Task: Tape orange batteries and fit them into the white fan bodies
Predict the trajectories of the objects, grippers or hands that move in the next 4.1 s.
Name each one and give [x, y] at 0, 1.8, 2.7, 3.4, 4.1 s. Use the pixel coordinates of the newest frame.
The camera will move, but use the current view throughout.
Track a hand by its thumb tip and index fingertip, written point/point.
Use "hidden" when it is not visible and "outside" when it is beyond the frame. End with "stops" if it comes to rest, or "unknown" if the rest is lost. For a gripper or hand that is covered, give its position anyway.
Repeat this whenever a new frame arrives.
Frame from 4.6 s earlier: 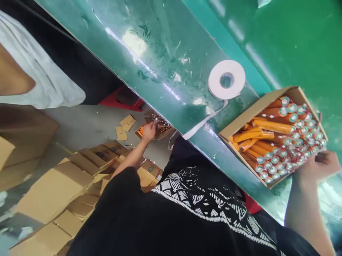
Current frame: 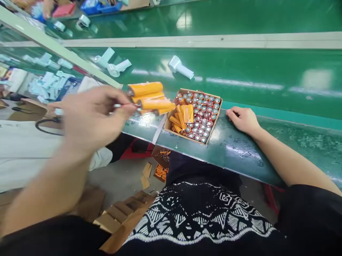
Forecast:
white tape roll: hidden [134, 127] [157, 123] [143, 110] [141, 118]
orange battery: hidden hidden hidden [176, 122] [201, 114]
left hand: [146, 107]/[139, 106] [147, 135]/[143, 128] [159, 135]/[166, 131] [152, 124]/[156, 116] [148, 125]/[148, 118]
right hand: [227, 112]/[229, 118] [174, 111]/[173, 111] [184, 96]/[186, 87] [160, 131]/[166, 108] [184, 120]/[191, 102]

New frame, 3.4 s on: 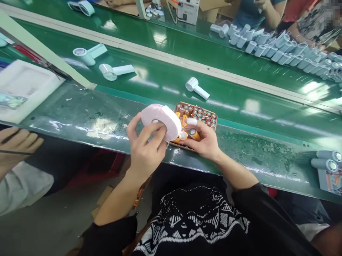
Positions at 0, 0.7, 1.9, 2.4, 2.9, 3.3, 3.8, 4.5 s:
white tape roll: [161, 122] [132, 129] [134, 134] stops
orange battery: [193, 134] [210, 128] [199, 148] [204, 129] [202, 136] [202, 143] [199, 140] [220, 144]
strip of white tape: hidden [188, 116] [181, 128] [161, 120] [187, 133] [196, 138] [197, 136] [219, 140]
left hand: [161, 136]/[171, 129] [140, 136]/[139, 128] [181, 142]/[182, 147] [163, 134]/[165, 137] [184, 146]/[184, 144] [187, 147]/[187, 147] [189, 148]/[190, 147] [198, 150]/[209, 154]
right hand: [177, 143]/[180, 121] [198, 132]/[197, 116] [185, 154]/[185, 140] [194, 134]/[196, 120] [202, 133]/[200, 118] [200, 141]/[198, 117] [198, 137]/[200, 114] [227, 143]/[241, 123]

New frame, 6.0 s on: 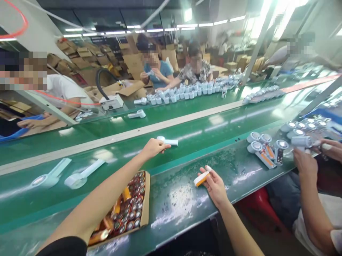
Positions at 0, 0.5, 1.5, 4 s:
orange battery: [201, 180] [198, 178] [176, 142] hidden
white fan body: [167, 142] [171, 146] [180, 149] [187, 139]
left hand: [170, 141]/[165, 150] [166, 147]/[166, 148] [170, 150]/[171, 150] outside
right hand: [207, 173]/[206, 166] [201, 180]/[205, 169] [175, 141]/[179, 137] [182, 146]/[186, 147]

